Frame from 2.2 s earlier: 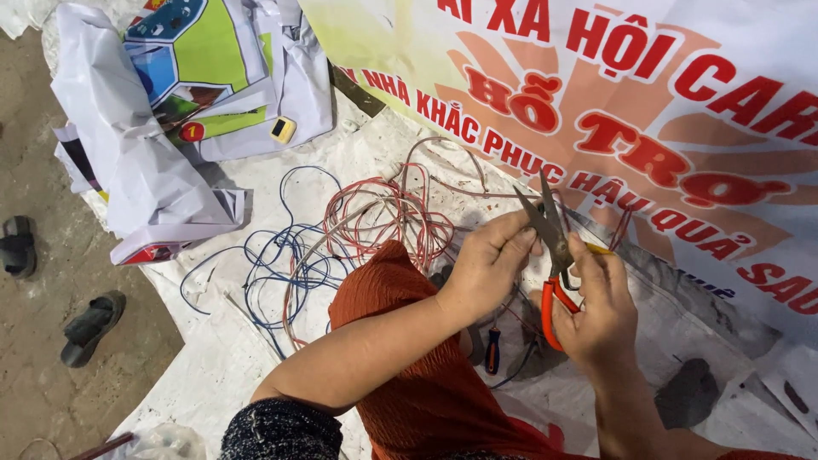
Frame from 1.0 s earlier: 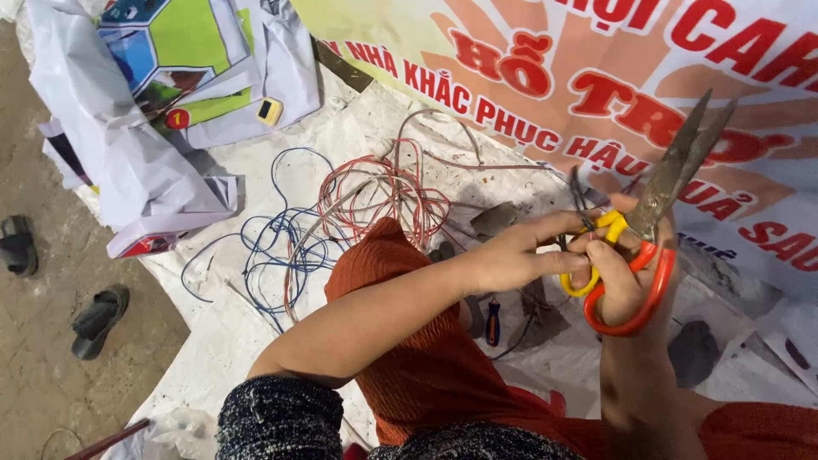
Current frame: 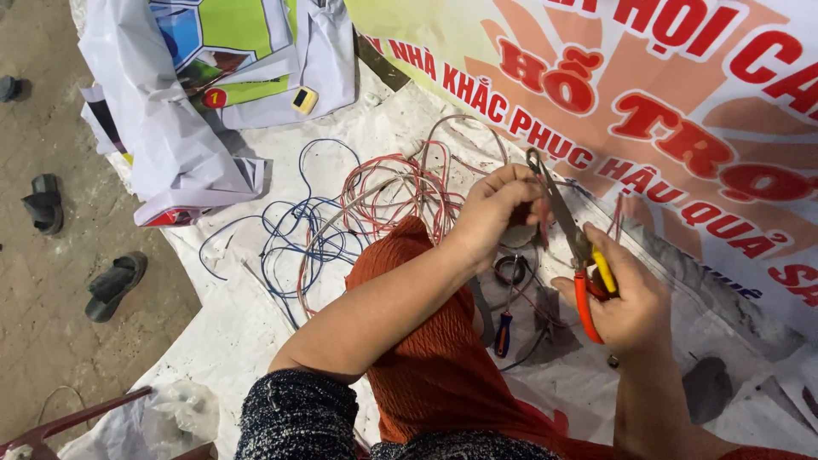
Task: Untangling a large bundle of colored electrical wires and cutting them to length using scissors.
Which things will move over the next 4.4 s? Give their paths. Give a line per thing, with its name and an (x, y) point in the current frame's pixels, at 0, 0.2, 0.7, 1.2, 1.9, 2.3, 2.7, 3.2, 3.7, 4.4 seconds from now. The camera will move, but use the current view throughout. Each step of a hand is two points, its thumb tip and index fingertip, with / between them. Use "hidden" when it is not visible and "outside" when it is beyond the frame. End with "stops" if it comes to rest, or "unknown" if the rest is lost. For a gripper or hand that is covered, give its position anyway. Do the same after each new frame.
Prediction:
scissors with orange and yellow handles: (582, 249) (595, 243) (585, 236) (589, 237) (588, 238) (587, 240) (592, 240) (588, 243) (602, 239) (590, 239)
black power cord with plug: (533, 164) (547, 163) (559, 156) (582, 162) (592, 181) (583, 176) (586, 172) (589, 173) (580, 178) (561, 168)
thin red and white wire: (543, 230) (520, 221) (541, 236) (550, 254) (554, 263) (537, 274) (531, 272) (540, 266) (558, 236) (539, 270)
left hand: (539, 188)/(543, 186) (536, 186)/(553, 176) (538, 196)/(545, 219) (549, 209)/(554, 219) (556, 229)/(572, 223) (554, 217)/(575, 215) (556, 218)/(572, 219) (556, 215)/(572, 199) (548, 203)/(566, 189) (554, 218)/(569, 203)
right hand: (556, 279)/(595, 228) (547, 283)/(605, 217) (552, 268)/(597, 213) (571, 267)/(606, 223) (572, 269)/(605, 223) (570, 268)/(601, 221) (561, 272)/(604, 219) (555, 268)/(599, 219) (555, 282)/(616, 207) (556, 271)/(605, 219)

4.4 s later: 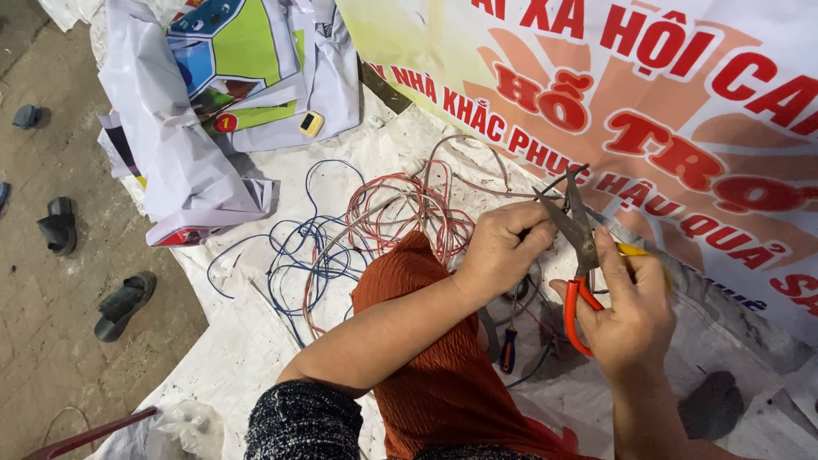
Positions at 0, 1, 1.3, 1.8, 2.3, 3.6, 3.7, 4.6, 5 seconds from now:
scissors with orange and yellow handles: (587, 253) (590, 258) (588, 256) (588, 258) (601, 260) (631, 256) (627, 258) (626, 261) (649, 245)
black power cord with plug: (555, 184) (565, 198) (569, 197) (550, 187) (579, 208) (583, 263) (581, 262) (605, 298) (614, 284)
thin red and white wire: (537, 284) (532, 308) (531, 307) (534, 312) (535, 309) (540, 296) (541, 290) (578, 333) (552, 316)
left hand: (550, 232)/(564, 218) (567, 237)/(576, 226) (569, 238)/(578, 220) (558, 229)/(575, 212) (555, 228)/(576, 213) (565, 251)/(553, 262) (560, 256)/(552, 262) (577, 264)/(583, 274) (587, 274)/(591, 277)
right hand: (554, 285)/(600, 233) (546, 282)/(605, 228) (547, 286)/(600, 234) (564, 290)/(593, 243) (590, 285)/(577, 259) (597, 274)/(616, 236) (593, 279)/(619, 238) (606, 282)/(636, 234) (610, 269)/(656, 223)

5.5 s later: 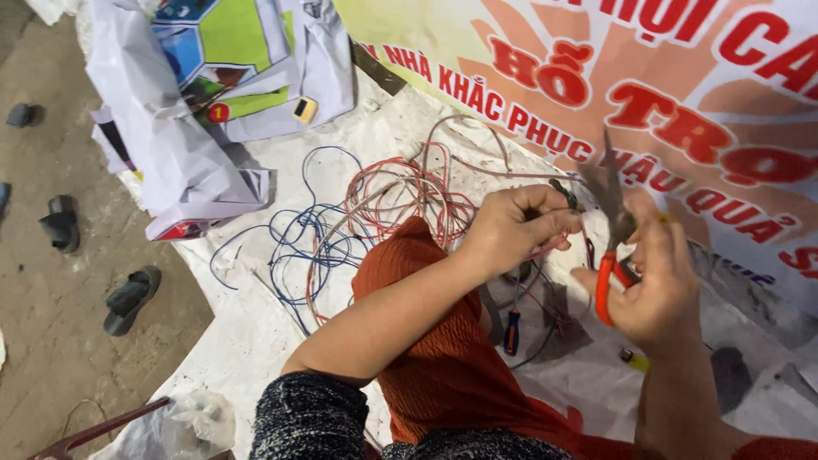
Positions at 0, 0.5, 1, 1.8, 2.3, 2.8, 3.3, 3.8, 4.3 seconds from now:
scissors with orange and yellow handles: (619, 226) (595, 235) (589, 238) (591, 232) (604, 243) (662, 248) (623, 243) (695, 228) (717, 235)
black power cord with plug: (561, 192) (553, 175) (550, 182) (558, 188) (565, 239) (601, 230) (587, 258) (601, 262) (587, 255)
thin red and white wire: (552, 245) (530, 256) (533, 248) (534, 242) (568, 232) (586, 268) (568, 207) (582, 266) (553, 276)
left hand: (571, 223)/(570, 225) (541, 211)/(545, 205) (532, 213)/(534, 207) (538, 211)/(543, 214) (542, 208)/(556, 193) (570, 240)/(578, 236) (572, 260)/(570, 256) (587, 274)/(581, 268) (592, 232)/(578, 263)
right hand: (578, 275)/(637, 200) (597, 271)/(607, 218) (592, 270)/(604, 220) (580, 264)/(608, 216) (577, 280)/(613, 214) (616, 259)/(657, 208) (595, 258)/(615, 212) (635, 259)/(668, 214) (645, 267)/(675, 217)

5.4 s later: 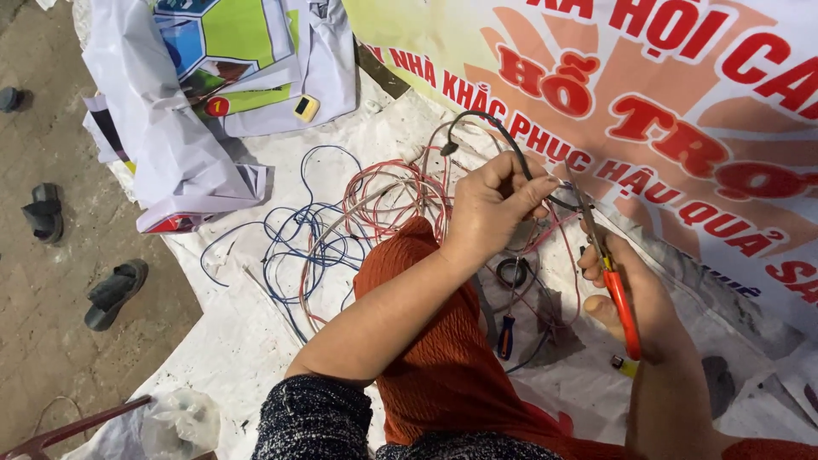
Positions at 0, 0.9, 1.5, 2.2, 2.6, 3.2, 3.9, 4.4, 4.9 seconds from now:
scissors with orange and yellow handles: (601, 249) (600, 243) (594, 236) (590, 244) (581, 245) stops
black power cord with plug: (509, 141) (496, 141) (507, 173) (511, 165) (502, 146) (511, 143) (512, 140) (508, 131) (511, 161)
thin red and white wire: (562, 236) (560, 227) (569, 239) (560, 225) (554, 222) (562, 238) (554, 225) (542, 233) (552, 233)
left hand: (549, 187)/(543, 183) (540, 176)/(528, 170) (561, 195)/(547, 187) (543, 172)/(535, 175) (541, 170)/(538, 158) (551, 178)/(554, 175) (547, 177)/(551, 177) (547, 177)/(550, 180) (569, 191)/(565, 181)
right hand: (585, 301)/(585, 235) (585, 275)/(580, 231) (595, 283)/(570, 240) (624, 288)/(554, 264) (595, 290)/(553, 278) (578, 282)/(560, 259) (580, 292)/(567, 242) (559, 272)/(560, 235) (586, 292)/(550, 247)

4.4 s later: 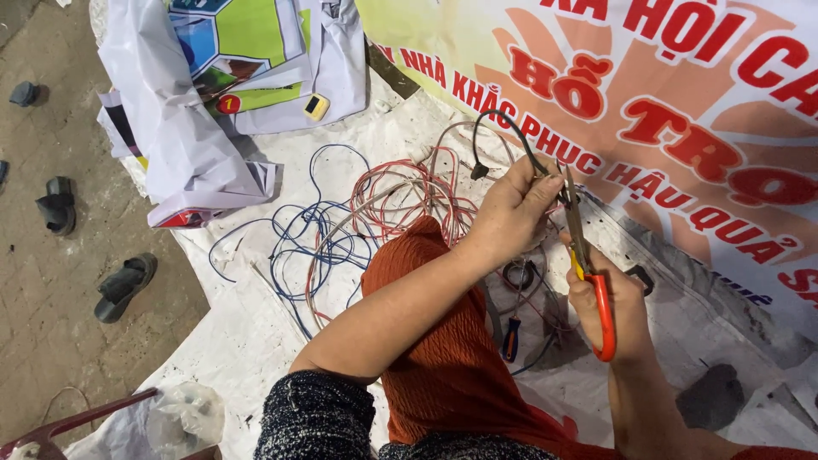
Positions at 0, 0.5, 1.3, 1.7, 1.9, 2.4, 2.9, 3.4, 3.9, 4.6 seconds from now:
scissors with orange and yellow handles: (580, 249) (586, 248) (735, 234) (647, 246) (648, 233) (651, 248) (664, 233) (657, 240) (644, 235) (651, 245)
black power cord with plug: (519, 134) (523, 165) (552, 172) (609, 203) (641, 200) (630, 197) (635, 189) (639, 209) (650, 199) (661, 201)
thin red and white wire: (550, 236) (559, 237) (570, 244) stops
left hand: (557, 180)/(560, 184) (579, 195)/(575, 185) (513, 145)/(528, 141) (561, 177)/(577, 176) (551, 172)/(574, 171) (535, 159)/(564, 172) (541, 174)/(549, 181) (528, 155)/(537, 168) (547, 171)/(556, 157) (544, 165)/(561, 173)
right hand: (566, 277)/(568, 240) (594, 298)/(558, 251) (799, 274)/(693, 229) (662, 285)/(621, 217) (616, 270)/(642, 214) (699, 303)/(617, 221) (636, 266)/(665, 216) (607, 265)/(673, 218) (627, 282)/(627, 212) (745, 277)/(612, 229)

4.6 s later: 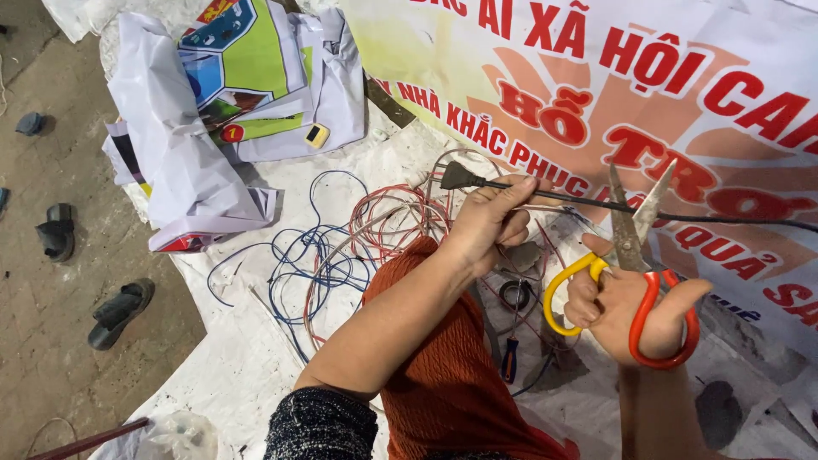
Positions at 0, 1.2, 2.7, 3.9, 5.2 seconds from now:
scissors with orange and yellow handles: (625, 254) (626, 244) (587, 254) (755, 227) (704, 184)
black power cord with plug: (607, 206) (593, 195) (518, 260) stops
thin red and white wire: (557, 256) (557, 256) (558, 216) (639, 210) (611, 237)
left hand: (525, 182)/(541, 189) (462, 152)/(459, 144) (528, 171)/(579, 180) (632, 229)/(655, 223) (614, 236)/(626, 231)
right hand: (710, 282)/(589, 240) (672, 256)/(603, 233) (551, 278)/(569, 244) (675, 263)/(731, 216) (650, 237)/(679, 175)

